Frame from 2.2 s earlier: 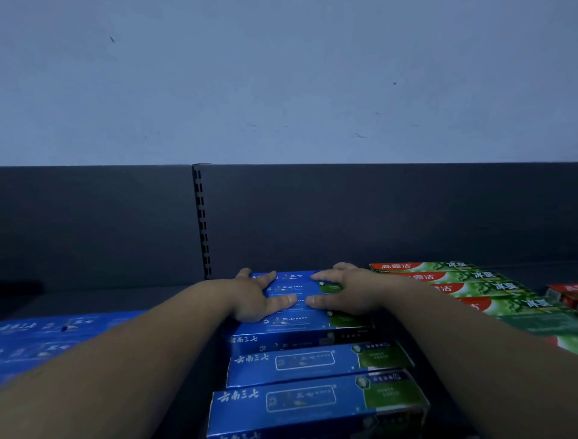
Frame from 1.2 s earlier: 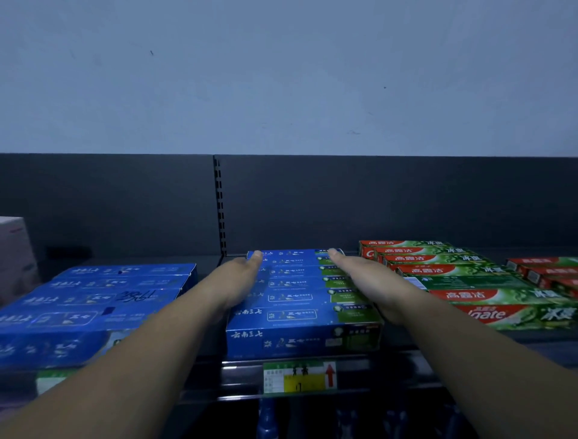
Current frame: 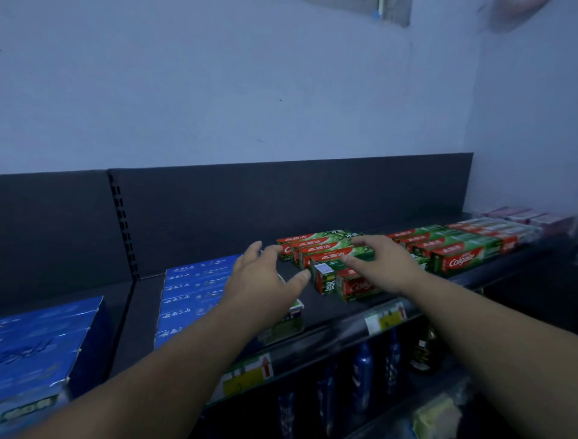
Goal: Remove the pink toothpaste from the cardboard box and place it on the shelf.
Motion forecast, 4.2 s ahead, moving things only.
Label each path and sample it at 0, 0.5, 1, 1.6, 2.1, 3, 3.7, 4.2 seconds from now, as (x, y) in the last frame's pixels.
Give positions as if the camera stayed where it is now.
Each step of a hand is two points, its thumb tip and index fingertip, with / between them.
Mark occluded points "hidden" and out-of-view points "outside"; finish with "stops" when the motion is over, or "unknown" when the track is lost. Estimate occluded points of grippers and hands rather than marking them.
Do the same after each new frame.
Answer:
single green and red Colgate box: (332, 271) (332, 271) (386, 258) (389, 258) (386, 244) (393, 213) (372, 260) (364, 261)
left hand: (307, 269)/(280, 240) (366, 257)/(326, 247) (364, 266)/(327, 254) (336, 264)/(335, 262) (329, 241)/(324, 227) (375, 242)/(352, 223) (346, 262)/(335, 251) (336, 253)/(333, 258)
right hand: (341, 256)/(350, 240) (394, 245)/(396, 234) (389, 244)/(387, 240) (398, 241)/(396, 253) (398, 226)/(397, 221) (380, 205)/(379, 185) (391, 262)/(389, 243) (384, 251)/(384, 242)

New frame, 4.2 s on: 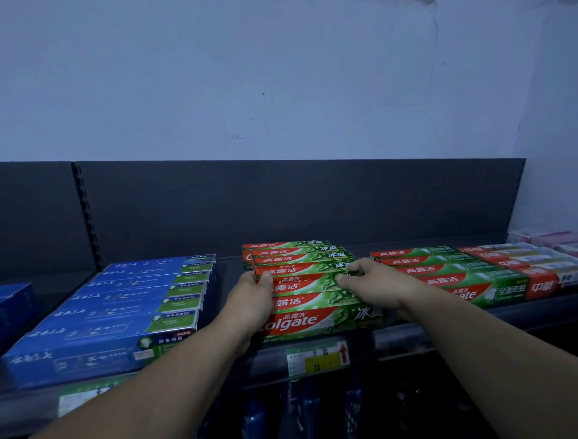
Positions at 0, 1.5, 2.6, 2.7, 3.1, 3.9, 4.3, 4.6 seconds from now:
row of green and red Colgate boxes: (303, 270) (298, 265) (297, 269) (296, 269) (299, 270) (303, 281) stops
left hand: (268, 268)/(267, 274) (262, 237)/(257, 256) (268, 228)/(261, 246) (269, 230)/(265, 250) (261, 234)/(262, 255) (252, 249)/(259, 272) (249, 234)/(251, 255) (253, 231)/(255, 253)
right hand: (337, 273)/(350, 261) (324, 247)/(331, 246) (317, 237)/(324, 239) (318, 238)/(323, 243) (323, 243)/(332, 246) (325, 243)/(337, 261) (331, 239)/(337, 246) (323, 237)/(330, 245)

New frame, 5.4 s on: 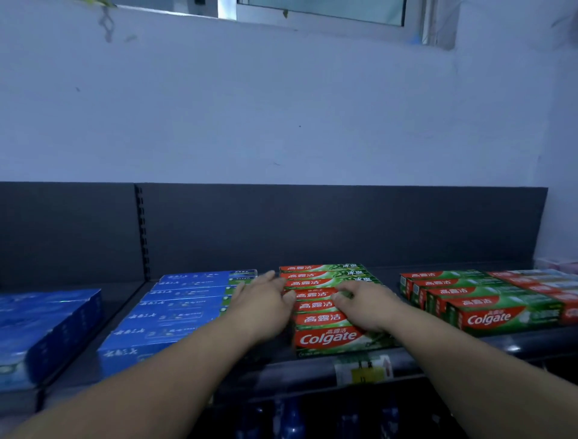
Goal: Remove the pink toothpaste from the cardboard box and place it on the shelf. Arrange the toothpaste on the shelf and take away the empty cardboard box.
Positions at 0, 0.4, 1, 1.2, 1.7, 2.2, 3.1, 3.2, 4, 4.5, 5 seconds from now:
left hand: (294, 285)/(286, 271) (162, 280)/(159, 262) (39, 289)/(43, 260) (26, 316)/(31, 284) (223, 362)/(206, 294) outside outside outside outside outside outside
right hand: (330, 292)/(333, 284) (247, 290)/(266, 281) (141, 302)/(186, 282) (115, 330)/(166, 304) (306, 399)/(364, 335) unknown

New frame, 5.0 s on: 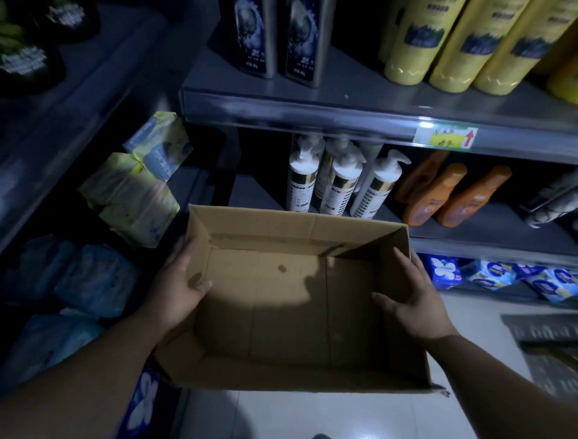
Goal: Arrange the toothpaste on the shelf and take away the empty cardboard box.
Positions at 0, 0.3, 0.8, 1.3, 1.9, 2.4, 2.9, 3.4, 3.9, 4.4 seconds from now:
open brown cardboard box: (291, 300) (302, 302) outside hidden hidden hidden hidden hidden hidden hidden
left hand: (211, 279)/(194, 234) (209, 276)/(189, 226) (215, 126)/outside unknown
right hand: (375, 299)/(393, 248) (392, 300)/(413, 245) outside unknown

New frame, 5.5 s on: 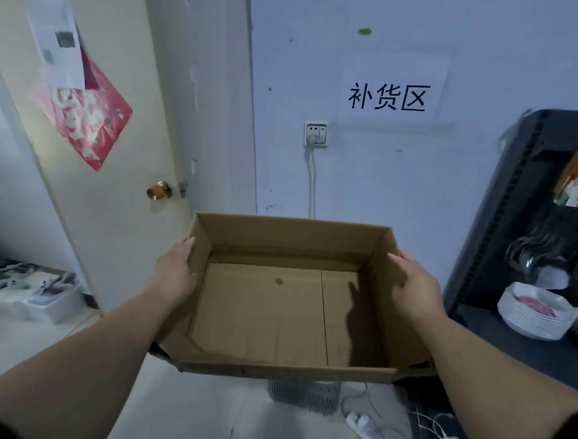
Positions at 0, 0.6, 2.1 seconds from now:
open brown cardboard box: (289, 300) (302, 272) (303, 296)
left hand: (196, 276)/(189, 237) (247, 249)/(248, 231) (268, 282)/(266, 265)
right hand: (403, 287)/(391, 254) (375, 275)/(369, 257) (354, 300)/(351, 287)

